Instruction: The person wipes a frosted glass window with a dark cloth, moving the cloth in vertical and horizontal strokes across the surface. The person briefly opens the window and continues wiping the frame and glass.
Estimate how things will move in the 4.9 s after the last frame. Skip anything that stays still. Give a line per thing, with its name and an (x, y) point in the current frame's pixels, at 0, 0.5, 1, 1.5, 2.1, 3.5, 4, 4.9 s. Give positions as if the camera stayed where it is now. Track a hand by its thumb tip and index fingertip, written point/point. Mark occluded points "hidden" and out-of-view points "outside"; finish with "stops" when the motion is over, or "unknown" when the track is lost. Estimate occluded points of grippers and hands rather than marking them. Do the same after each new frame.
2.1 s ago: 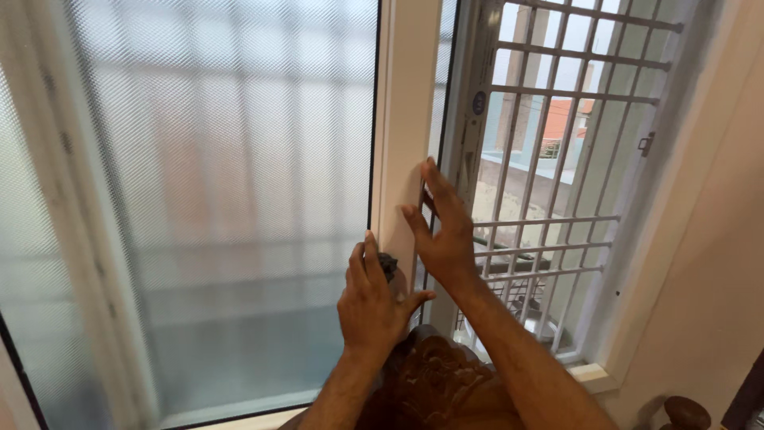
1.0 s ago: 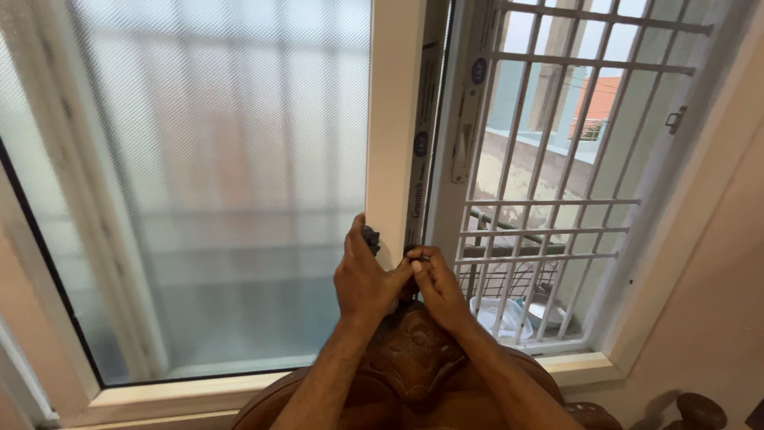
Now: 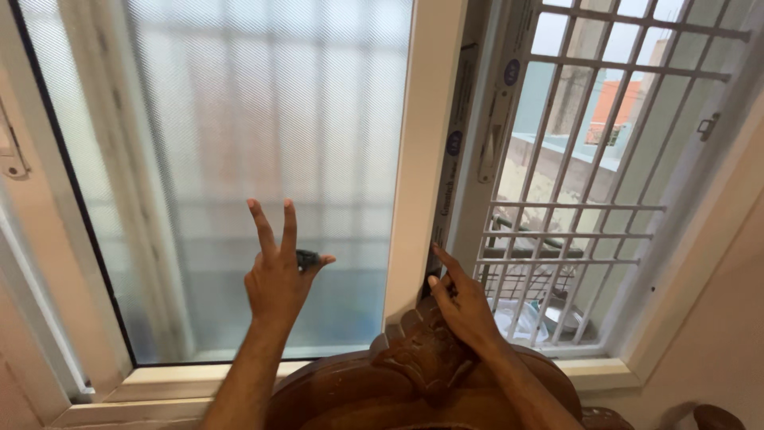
dark cloth: (307, 259) (268, 258) (305, 265) (400, 315) (410, 282) (336, 274) (261, 270) (308, 274)
white-framed sliding mesh screen: (571, 167) (571, 167) (571, 167) (571, 167) (566, 172) (471, 164) (396, 163) (297, 166)
plain frosted glass sliding panel: (245, 173) (218, 169) (225, 175) stops
left hand: (335, 259)/(288, 200) (300, 261)/(255, 196) (297, 267)/(293, 220) (401, 324)/(391, 285) (422, 276)/(408, 248) (314, 268)/(324, 225) (235, 262)/(247, 223) (287, 266)/(316, 229)
right hand: (433, 282)/(438, 244) (434, 281)/(440, 241) (436, 281)/(442, 257) (437, 282)/(433, 265) (436, 288)/(420, 274) (438, 288)/(448, 238) (435, 289)/(446, 238) (434, 290)/(461, 237)

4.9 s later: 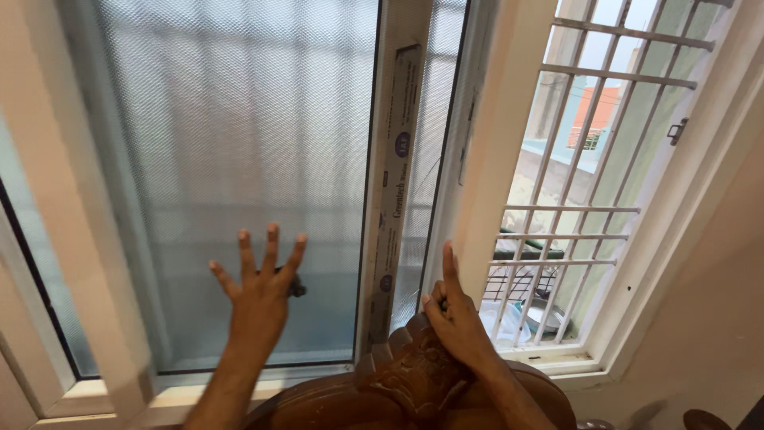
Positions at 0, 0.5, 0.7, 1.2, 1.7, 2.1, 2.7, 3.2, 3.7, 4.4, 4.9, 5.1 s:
dark cloth: (295, 285) (226, 284) (221, 284) (417, 306) (431, 306) (445, 276) (440, 277) (441, 279) (444, 279) (443, 276) (444, 277) (438, 273)
white-framed sliding mesh screen: (281, 173) (221, 180) (215, 181) (226, 185) stops
cracked frosted glass sliding panel: (292, 173) (292, 173) (292, 173) (292, 173) (292, 173) (292, 173) (304, 180) (389, 185) (479, 184) (547, 180) (555, 176) (555, 176)
left hand: (272, 277)/(302, 238) (207, 276)/(233, 235) (203, 279)/(227, 236) (405, 286)/(418, 243) (414, 288)/(427, 244) (428, 266)/(429, 221) (425, 268)/(428, 223) (421, 267)/(426, 223) (421, 268)/(430, 222) (419, 269)/(429, 222) (421, 263)/(436, 221) (413, 267)/(444, 228)
right hand: (426, 299)/(453, 244) (425, 298)/(450, 243) (425, 299)/(432, 247) (430, 307)/(433, 251) (428, 299)/(425, 265) (430, 270)/(437, 247) (441, 247)/(447, 206) (501, 249)/(515, 208) (563, 248)/(578, 207) (633, 240)/(629, 209) (623, 254)/(631, 218) (580, 257)/(581, 229)

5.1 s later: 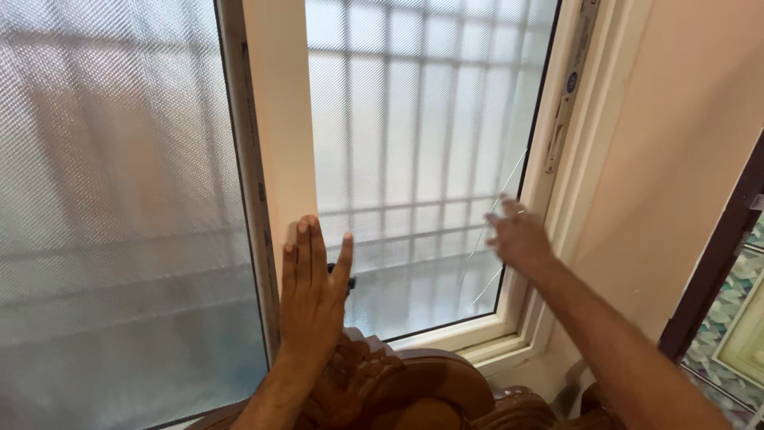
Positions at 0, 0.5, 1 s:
dark cloth: (344, 281) (365, 284) (371, 305)
left hand: (319, 278)/(344, 234) (348, 276)/(369, 248) (379, 288)/(379, 244)
right hand: (489, 241)/(488, 214) (449, 292)/(438, 273) (382, 323)/(382, 265)

